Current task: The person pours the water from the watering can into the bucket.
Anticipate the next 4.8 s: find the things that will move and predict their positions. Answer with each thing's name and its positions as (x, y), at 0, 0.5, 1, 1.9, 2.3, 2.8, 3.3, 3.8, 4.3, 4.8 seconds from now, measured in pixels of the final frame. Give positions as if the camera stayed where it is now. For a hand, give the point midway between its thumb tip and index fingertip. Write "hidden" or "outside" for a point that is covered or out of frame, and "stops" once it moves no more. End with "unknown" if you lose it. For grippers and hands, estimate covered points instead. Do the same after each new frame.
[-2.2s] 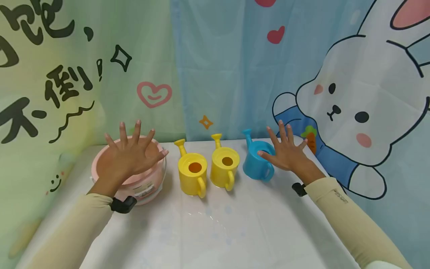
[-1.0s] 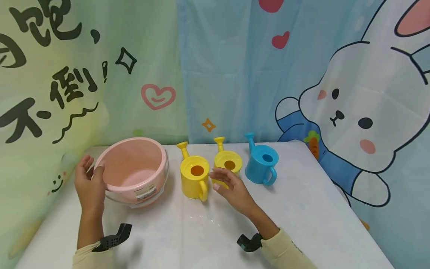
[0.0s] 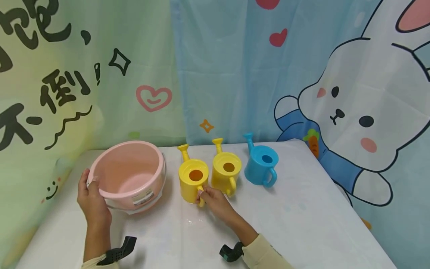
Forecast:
yellow watering can: (193, 182) (199, 185) (202, 188) (196, 185) (196, 182) (194, 178) (192, 176) (191, 173) (190, 169) (190, 167)
right hand: (205, 192) (217, 186) (225, 182) (219, 175) (217, 170) (210, 165) (207, 162) (204, 157) (201, 153) (200, 151)

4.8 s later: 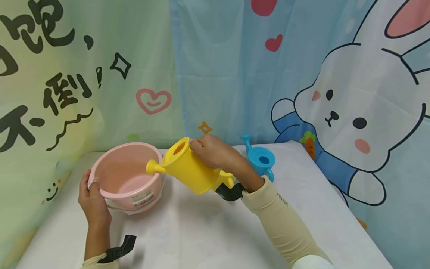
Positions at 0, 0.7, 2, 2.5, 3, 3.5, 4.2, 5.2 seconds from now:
yellow watering can: (189, 167) (189, 164) (186, 161) (185, 160) stops
right hand: (199, 151) (198, 148) (194, 143) (191, 141) (191, 140) (192, 140) (191, 140) (188, 140)

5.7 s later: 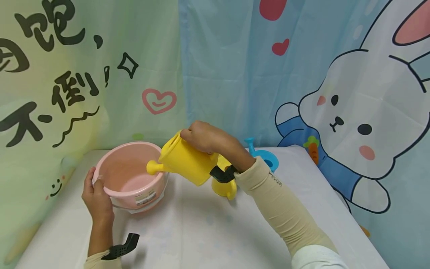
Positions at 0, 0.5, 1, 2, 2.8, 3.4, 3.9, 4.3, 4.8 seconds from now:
yellow watering can: (187, 159) (187, 158) (185, 158) (182, 158) (182, 158) (184, 158) (188, 162) (188, 175) (186, 177)
right hand: (195, 140) (192, 139) (190, 139) (187, 138) (186, 138) (191, 139) (200, 146) (207, 159) (209, 166)

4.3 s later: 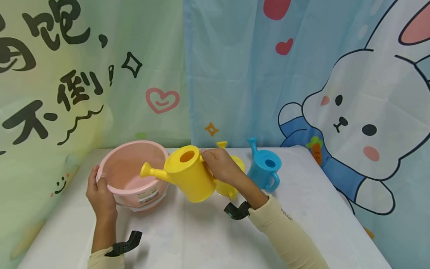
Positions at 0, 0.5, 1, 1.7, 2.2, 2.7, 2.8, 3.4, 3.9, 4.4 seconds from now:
yellow watering can: (191, 174) (188, 176) (198, 171) (203, 172) (200, 178) (198, 180) (197, 180) (194, 182) (197, 182) (198, 183)
right hand: (210, 158) (212, 166) (221, 166) (223, 169) (220, 173) (218, 174) (217, 175) (211, 184) (213, 189) (213, 190)

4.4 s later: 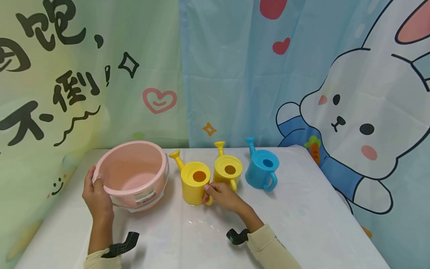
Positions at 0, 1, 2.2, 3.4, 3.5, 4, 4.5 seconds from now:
right hand: (211, 190) (221, 180) (245, 177) (233, 182) (234, 182) (243, 178) (247, 177)

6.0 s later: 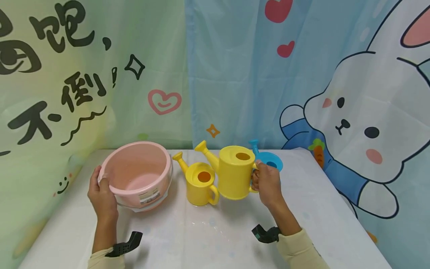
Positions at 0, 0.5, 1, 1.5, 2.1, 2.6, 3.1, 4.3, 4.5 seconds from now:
yellow watering can: (236, 173) (224, 178) (206, 182) (195, 188) (193, 186) (193, 184) (191, 179) (191, 174) (191, 174)
right hand: (262, 168) (251, 171) (233, 173) (220, 177) (214, 173) (209, 169) (203, 164) (202, 157) (202, 157)

